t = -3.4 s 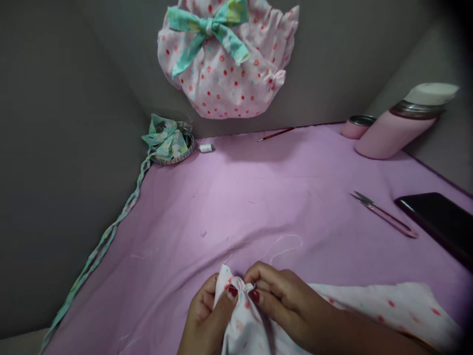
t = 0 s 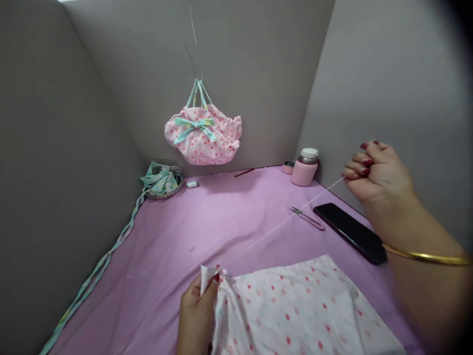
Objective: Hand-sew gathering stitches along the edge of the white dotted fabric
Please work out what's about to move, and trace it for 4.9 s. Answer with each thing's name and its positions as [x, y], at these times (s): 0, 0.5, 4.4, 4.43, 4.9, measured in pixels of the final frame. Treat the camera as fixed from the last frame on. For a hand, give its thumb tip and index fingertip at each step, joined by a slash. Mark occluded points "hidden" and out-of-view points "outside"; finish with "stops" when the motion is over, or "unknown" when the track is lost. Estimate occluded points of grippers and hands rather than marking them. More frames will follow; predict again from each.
white fabric with pink dots: [288, 311] [282, 317] [275, 303] stops
sewing needle with white thread: [365, 144] [257, 260] [291, 167] [286, 169] [289, 164]
left hand: [225, 275]/[223, 275] [220, 277]/[217, 278] [193, 270]/[181, 253] [193, 270]/[181, 253] [232, 238]/[241, 240]
right hand: [362, 142]/[371, 147] [264, 264]/[258, 260] [291, 168]/[296, 170] [286, 170]/[291, 172] [291, 168]/[295, 171]

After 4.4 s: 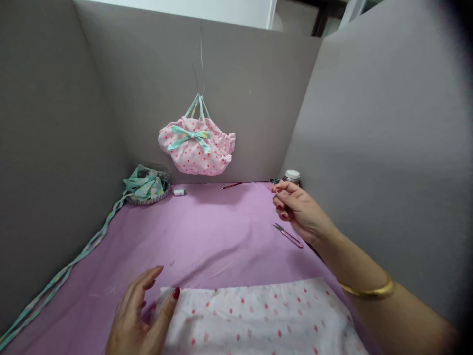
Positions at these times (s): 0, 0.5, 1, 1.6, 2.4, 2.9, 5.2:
white fabric with pink dots: [255, 320] [255, 320] [255, 320] [236, 334] [226, 349] [225, 327] hidden
sewing needle with white thread: [274, 188] [279, 186] [296, 191] hidden hidden hidden hidden
left hand: [175, 286]/[163, 267] [219, 253]/[227, 255] [163, 265]/[167, 255] [172, 297]/[165, 299] [185, 304]/[177, 279] [175, 276]/[170, 262] outside
right hand: [275, 190]/[278, 192] [280, 189]/[283, 192] [288, 190]/[295, 195] [191, 292]/[187, 280] [184, 284]/[191, 283] [193, 269]/[197, 274] unknown

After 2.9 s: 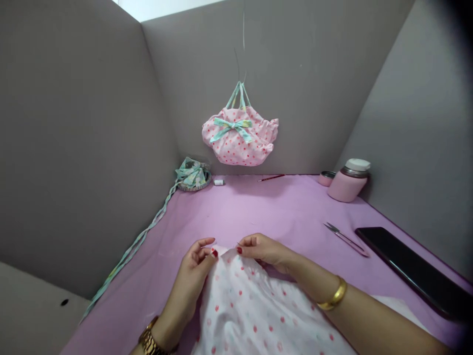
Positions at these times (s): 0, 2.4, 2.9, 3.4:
left hand: [219, 254]/[214, 241] [164, 301]/[171, 327] unknown

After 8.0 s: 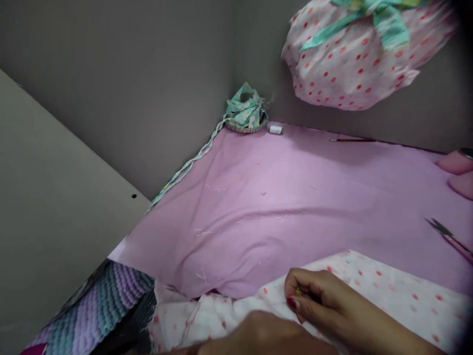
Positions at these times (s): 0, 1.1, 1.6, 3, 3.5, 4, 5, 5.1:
white fabric with pink dots: [340, 296] [338, 307] [440, 331] hidden [374, 322] [357, 292] [312, 255] [310, 252]
sewing needle with white thread: hidden hidden [304, 253] outside hidden outside [267, 211] [263, 214]
left hand: outside [224, 297]/[227, 309] [293, 241]/[303, 246] unknown
right hand: [291, 298]/[299, 312] [290, 295]/[298, 309] [307, 261]/[290, 258] outside unknown

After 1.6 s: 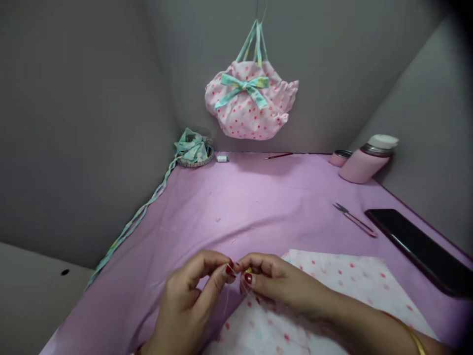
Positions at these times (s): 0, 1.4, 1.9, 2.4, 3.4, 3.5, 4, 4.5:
white fabric with pink dots: [325, 301] hidden [300, 314] [282, 292] [254, 270] [252, 268] [248, 258] [249, 257]
sewing needle with white thread: [238, 273] [348, 207] [434, 191] [331, 214] [217, 240] [215, 244] [224, 236] [221, 242]
right hand: [242, 280]/[235, 281] [373, 187]/[359, 200] [471, 176]/[438, 199] [352, 211]/[341, 234] [220, 240]/[222, 248] [222, 243]/[221, 251] [228, 236]/[225, 244] [227, 241]/[225, 250]

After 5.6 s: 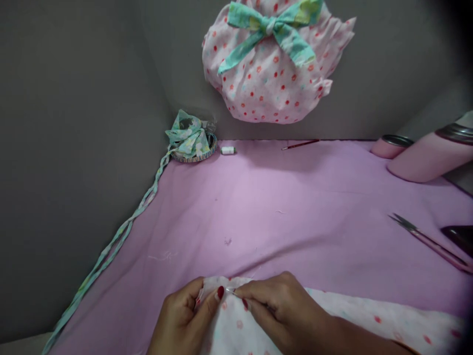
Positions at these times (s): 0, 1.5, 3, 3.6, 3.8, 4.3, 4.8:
white fabric with pink dots: [292, 330] [289, 334] [276, 329] [273, 331] [272, 330] [271, 331] [268, 334]
left hand: [224, 290]/[222, 309] [223, 286]/[221, 303] [231, 293]/[233, 303] [223, 288]/[226, 303] [224, 286]/[225, 306] [228, 300]/[229, 314] [228, 300]/[229, 312]
right hand: [249, 302]/[233, 321] [251, 299]/[234, 308] [249, 302]/[232, 312] [247, 303]/[237, 312] [245, 303]/[233, 315] [247, 299]/[233, 311] [245, 297]/[238, 312]

